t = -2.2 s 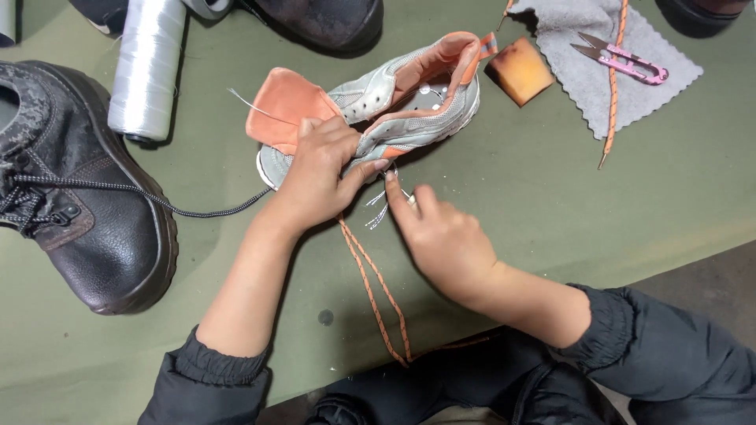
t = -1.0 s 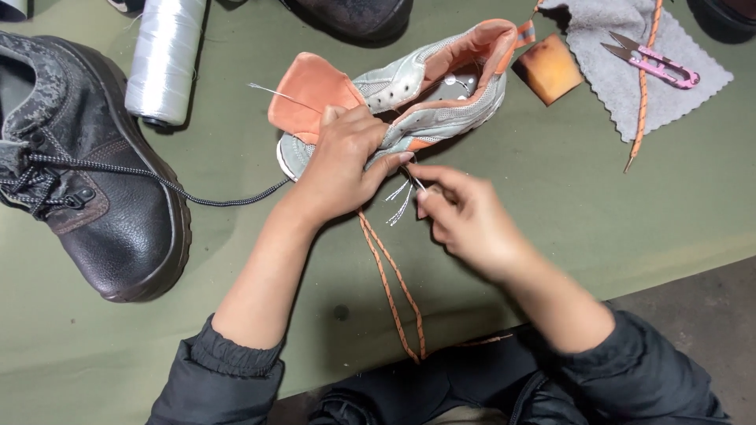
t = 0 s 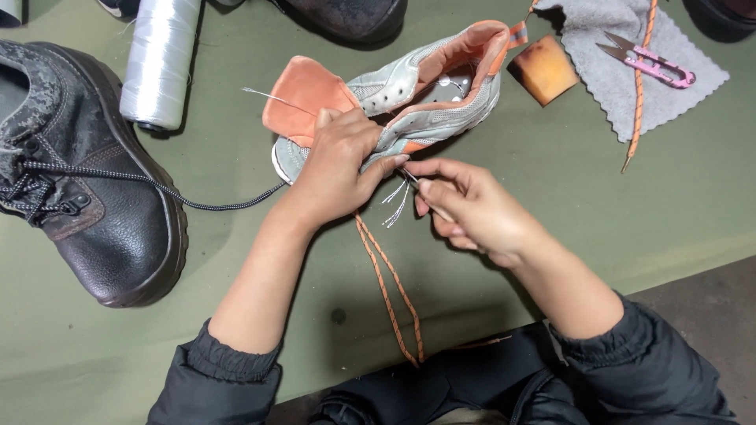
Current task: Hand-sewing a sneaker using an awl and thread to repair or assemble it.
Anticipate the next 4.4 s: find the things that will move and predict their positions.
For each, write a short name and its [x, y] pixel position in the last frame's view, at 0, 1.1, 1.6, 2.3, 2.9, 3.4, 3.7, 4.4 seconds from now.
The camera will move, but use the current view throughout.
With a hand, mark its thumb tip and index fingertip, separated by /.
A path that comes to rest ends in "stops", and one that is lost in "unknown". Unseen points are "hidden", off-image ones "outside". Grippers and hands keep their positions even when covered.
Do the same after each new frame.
grey and orange sneaker: [393, 103] [428, 211] [431, 204] [451, 230] [416, 216] [412, 229] [406, 239] [403, 246]
wooden-handled awl: [437, 208] hidden hidden hidden [459, 301] hidden hidden hidden
left hand: [409, 160]/[378, 164] [391, 300]/[393, 282] [381, 288]/[397, 264] [387, 312]/[390, 309] [401, 269]/[397, 277] [372, 302]/[384, 276] [354, 301]/[374, 325] [350, 307]/[372, 315]
right hand: [424, 186]/[406, 171] [437, 289]/[447, 290] [442, 283]/[457, 295] [457, 295]/[468, 309] [430, 297]/[491, 266] [435, 301]/[451, 288] [438, 300]/[437, 290] [438, 306]/[435, 308]

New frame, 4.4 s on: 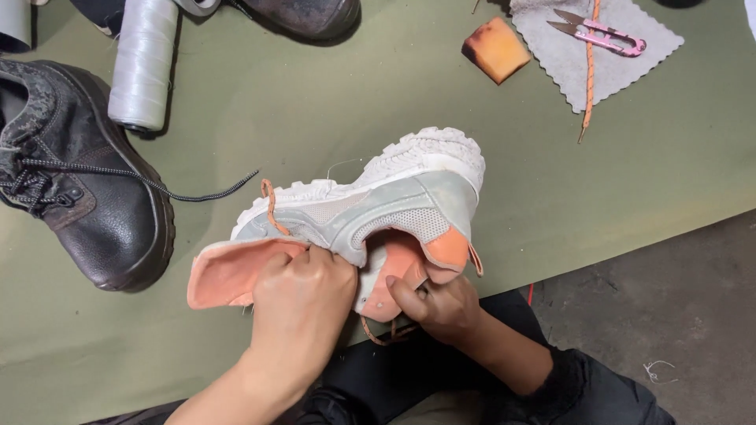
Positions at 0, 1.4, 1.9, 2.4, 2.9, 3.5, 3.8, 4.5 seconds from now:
grey and orange sneaker: [360, 224] [360, 211] [359, 204] [357, 204] [356, 189] [357, 203] [365, 207] [365, 206]
wooden-handled awl: hidden hidden hidden hidden [396, 259] [411, 287] stops
left hand: [309, 282]/[329, 289] [323, 246]/[329, 261] [324, 235]/[329, 254] [303, 247]/[325, 265] [313, 233]/[327, 245] [326, 240]/[338, 228] [325, 257]/[335, 252] [318, 247]/[332, 250]
right hand: [401, 283]/[393, 282] [413, 281]/[394, 275] [401, 274]/[393, 262] [399, 270]/[401, 262] [380, 265]/[413, 222] [398, 288]/[421, 258] [403, 295]/[412, 272] [402, 294]/[434, 249]

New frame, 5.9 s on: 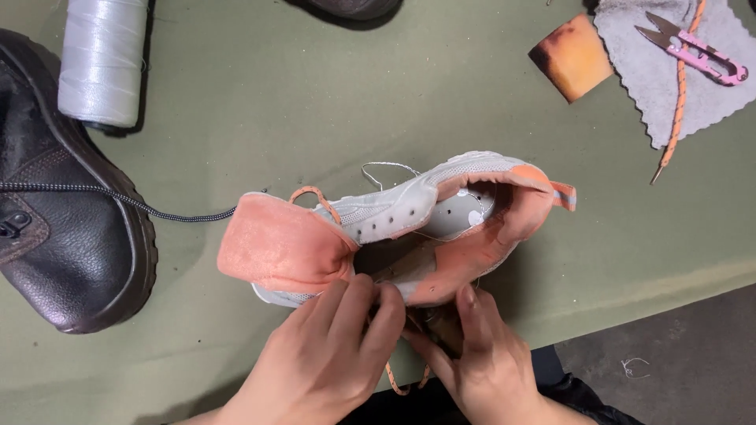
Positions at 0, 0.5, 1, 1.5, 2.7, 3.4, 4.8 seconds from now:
grey and orange sneaker: [399, 234] [403, 244] [410, 248] [379, 148] [387, 144] [383, 147] [385, 138]
wooden-handled awl: [441, 323] [437, 306] [433, 284] [428, 258] [432, 300] [438, 306] [465, 309]
white sewing thread: [429, 301] [429, 301] [429, 301] [429, 301] [410, 229] [405, 227] [416, 224]
left hand: [366, 315]/[381, 290] [380, 322]/[384, 273] [365, 297]/[378, 284] [369, 215]/[347, 196] [383, 199]/[356, 183] [380, 197]/[355, 184] [390, 199]/[366, 171]
right hand: [412, 339]/[477, 291] [425, 338]/[462, 314] [431, 334]/[465, 327] [403, 248]/[439, 201] [415, 264]/[419, 248] [410, 256]/[414, 242] [438, 271]/[437, 248]

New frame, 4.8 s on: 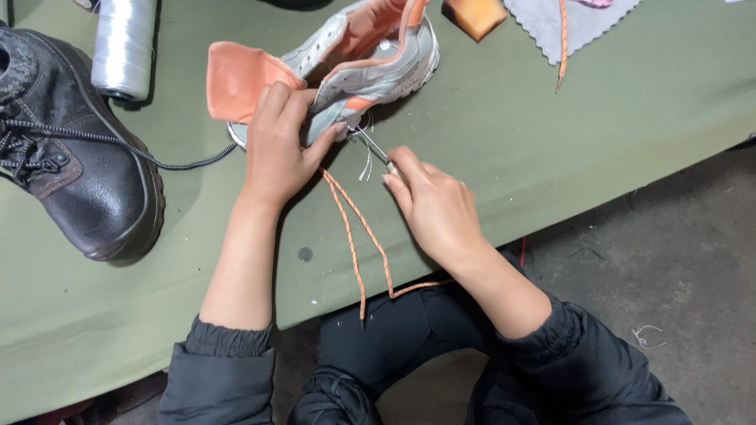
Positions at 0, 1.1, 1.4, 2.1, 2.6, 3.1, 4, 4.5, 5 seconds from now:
wooden-handled awl: [391, 166] [446, 108] [446, 108] [446, 108] [398, 128] [399, 122] [397, 118] [396, 112] [394, 106]
left hand: [344, 124]/[320, 99] [328, 105]/[318, 89] [329, 98]/[318, 88] [336, 104]/[319, 90] [343, 110]/[318, 100] stops
right hand: [390, 180]/[390, 165] [352, 127]/[360, 125] [342, 136]/[364, 126] [376, 133]/[376, 112] [417, 142]/[407, 136] [396, 132]/[383, 131] [391, 128]/[384, 123] [395, 126]/[382, 123] [391, 130]/[382, 136]

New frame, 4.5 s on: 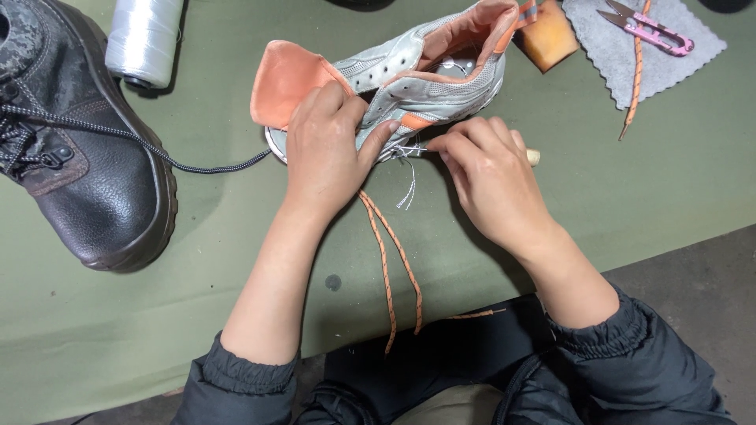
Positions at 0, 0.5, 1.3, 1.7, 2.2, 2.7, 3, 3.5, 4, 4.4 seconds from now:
wooden-handled awl: [470, 152] [470, 147] [429, 178] [430, 181] [429, 183] [427, 183] [427, 182] [426, 185] [500, 170] [517, 133]
white sewing thread: [410, 165] [410, 168] [409, 169] [411, 167] [410, 165] [410, 164] [409, 164] [408, 164] [430, 159] [417, 160]
right hand: [447, 153]/[433, 149] [442, 158]/[431, 162] [429, 189]/[425, 173] [429, 189]/[427, 173] [426, 194]/[425, 174] [425, 194]/[425, 175] [425, 193]/[428, 175] [423, 192]/[423, 175] [481, 157]/[492, 138] [485, 141]/[497, 121]

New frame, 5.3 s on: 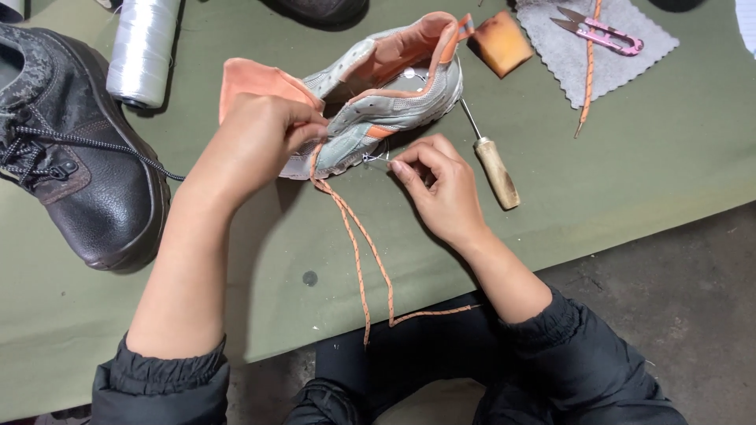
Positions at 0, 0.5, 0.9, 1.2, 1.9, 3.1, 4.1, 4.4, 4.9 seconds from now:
white sewing thread: [383, 158] [386, 155] [383, 148] [384, 148] [376, 149] [383, 149] [390, 145] hidden hidden
left hand: [324, 127]/[327, 132] [321, 85]/[332, 108] [318, 76]/[325, 101] [313, 74]/[321, 97] [305, 69]/[316, 89] [300, 68]/[309, 93] [357, 152]/[339, 132] [351, 162]/[349, 181] [351, 157]/[342, 185]
right hand: [394, 162]/[393, 166] [395, 156]/[397, 166] [398, 140]/[407, 153] [397, 141]/[407, 153] [403, 136]/[409, 146] [413, 135]/[419, 142] [412, 149]/[415, 134] [373, 117]/[371, 118] [381, 144]/[383, 146]

